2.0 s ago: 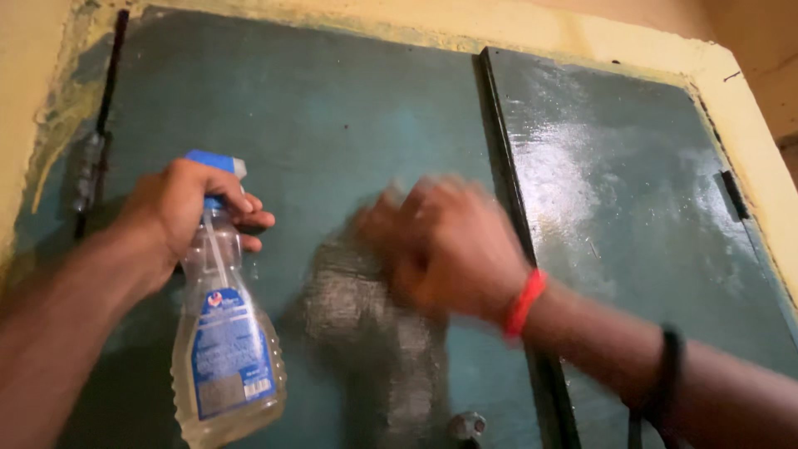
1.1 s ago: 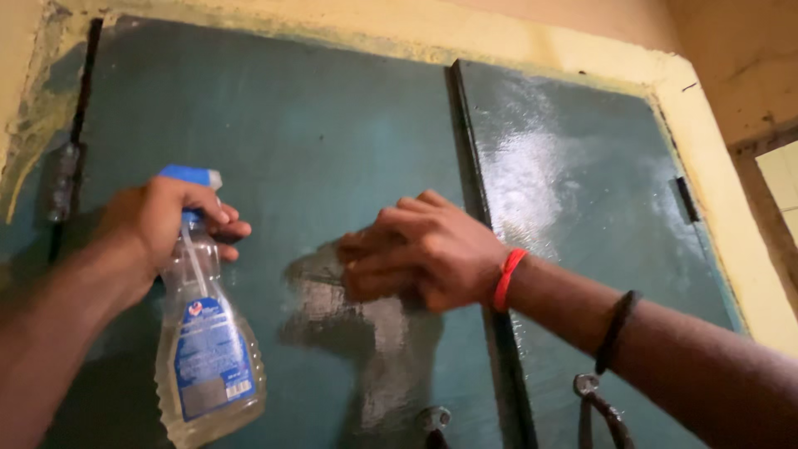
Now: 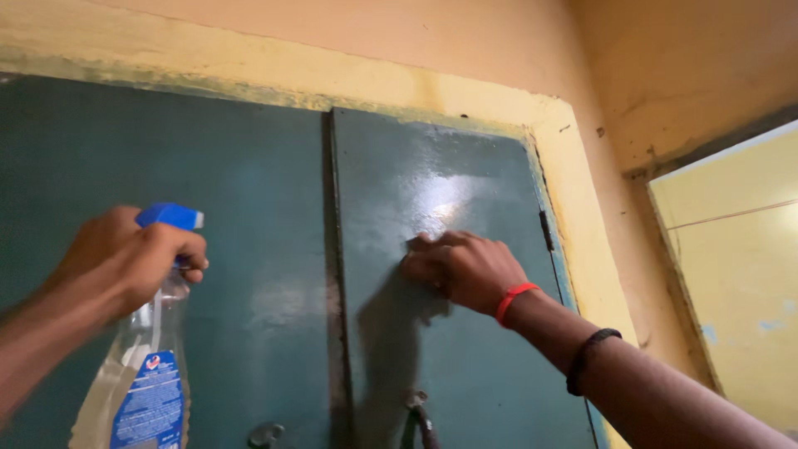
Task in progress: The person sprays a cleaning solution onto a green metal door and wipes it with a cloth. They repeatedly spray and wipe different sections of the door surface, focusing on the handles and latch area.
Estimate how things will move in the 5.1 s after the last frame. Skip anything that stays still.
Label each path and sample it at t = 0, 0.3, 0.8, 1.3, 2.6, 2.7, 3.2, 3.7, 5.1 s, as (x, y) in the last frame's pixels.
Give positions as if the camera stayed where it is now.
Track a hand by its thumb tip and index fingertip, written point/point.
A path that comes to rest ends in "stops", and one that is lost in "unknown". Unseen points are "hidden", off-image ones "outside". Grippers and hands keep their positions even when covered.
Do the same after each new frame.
clear spray bottle with blue nozzle: (147, 349) (299, 370) (408, 400) (346, 384) outside outside outside outside outside
brown cloth: (424, 266) (453, 272) (451, 277) (452, 277) (465, 333) (467, 316) (458, 382) (512, 364) outside
left hand: (196, 258)/(187, 273) (327, 291)/(316, 307) (413, 339)/(407, 362) (359, 343)/(344, 358) (393, 388)/(387, 390) (412, 361)/(400, 366) (427, 416)/(384, 395) outside outside
right hand: (444, 276)/(427, 263) (456, 289)/(448, 261) (469, 298)/(452, 271) (470, 290)/(452, 273) (477, 341)/(465, 315) (481, 320)/(465, 310) (477, 404)/(475, 394) (525, 390)/(514, 362) outside

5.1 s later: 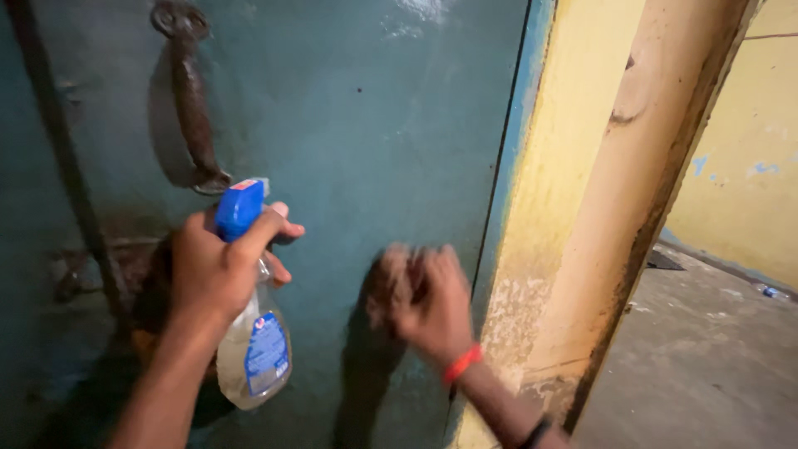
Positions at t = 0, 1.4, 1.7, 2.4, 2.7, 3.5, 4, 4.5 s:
clear spray bottle with blue nozzle: (252, 306) outside outside outside outside outside (199, 441) (201, 442)
brown cloth: (397, 284) (350, 419) (361, 327) (407, 337) (272, 429) (288, 335) (311, 352) (281, 376)
left hand: (282, 208)/(281, 206) (267, 408)/(260, 413) outside outside outside (169, 384)/(176, 384) (173, 377)/(125, 371) (173, 367)/(145, 372)
right hand: (400, 282)/(415, 275) (352, 413)/(362, 400) (368, 339)/(382, 325) (394, 332)/(418, 320) (278, 425)/(291, 408) (299, 355)/(300, 329) (318, 365)/(311, 350) (287, 391)/(290, 370)

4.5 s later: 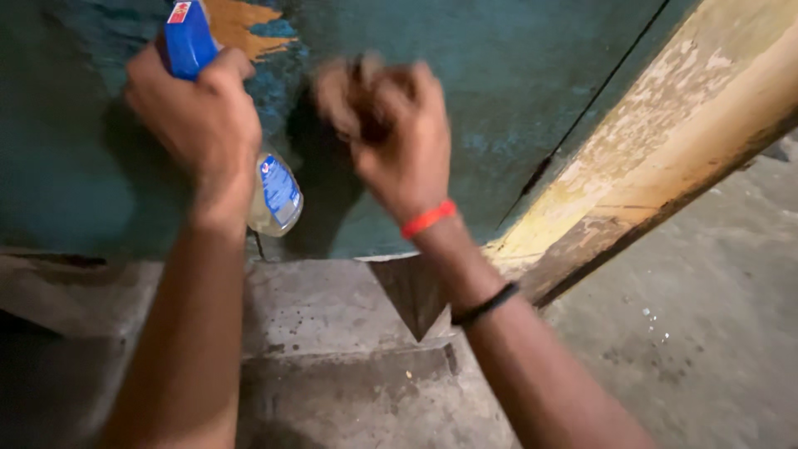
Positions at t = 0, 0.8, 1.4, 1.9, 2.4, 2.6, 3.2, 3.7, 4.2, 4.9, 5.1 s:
clear spray bottle with blue nozzle: (259, 156) (289, 172) (325, 165) (319, 160) (338, 159) (350, 170) (412, 197) (418, 178) (262, 190) (75, 140) (38, 131)
brown cloth: (353, 100) (471, 53) (466, 128) (486, 16) (567, 43) (518, 130) (534, 143) (575, 73) (420, 44) outside (213, 18)
left hand: (222, 57)/(188, 50) (281, 70)/(281, 69) (322, 68)/(327, 74) (314, 83)/(312, 68) (323, 76)/(334, 83) (353, 78)/(355, 74) (440, 134)/(425, 131) (440, 105)/(421, 111) (265, 108)/(270, 120) (78, 69)/(84, 50) (75, 88)/(67, 50)
right hand: (357, 123)/(366, 94) (469, 79)/(489, 50) (462, 133)/(475, 118) (483, 51)/(514, 14) (559, 70)/(589, 50) (513, 141)/(538, 121) (545, 146)/(556, 139) (582, 80)/(598, 69) (420, 69)/(439, 38) (246, 31)/outside (236, 82)/(220, 5)

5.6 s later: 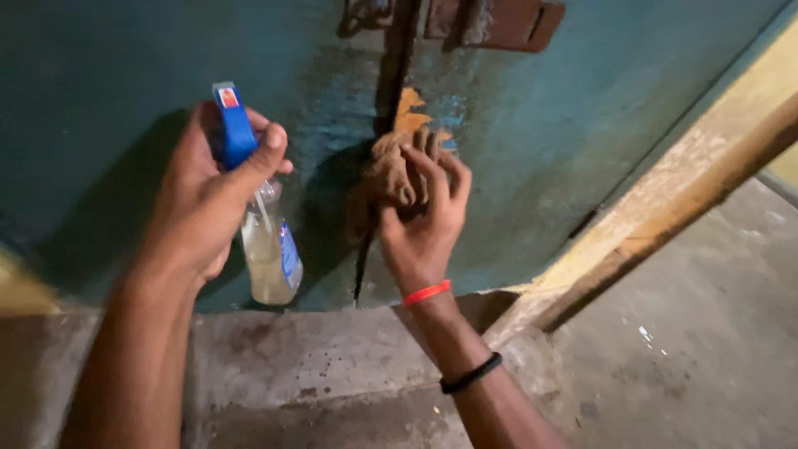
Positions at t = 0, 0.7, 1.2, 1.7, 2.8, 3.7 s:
clear spray bottle with blue nozzle: (259, 210) (161, 244) (71, 229) (79, 260) outside outside
brown cloth: (401, 171) (326, 125) (269, 7) (255, 149) outside outside
left hand: (281, 137)/(262, 130) (183, 158)/(167, 163) (110, 159)/(91, 142) (105, 193)/(101, 185) outside outside
right hand: (391, 193)/(410, 149) (316, 193)/(311, 113) (285, 18)/outside (268, 212)/(241, 135) outside outside

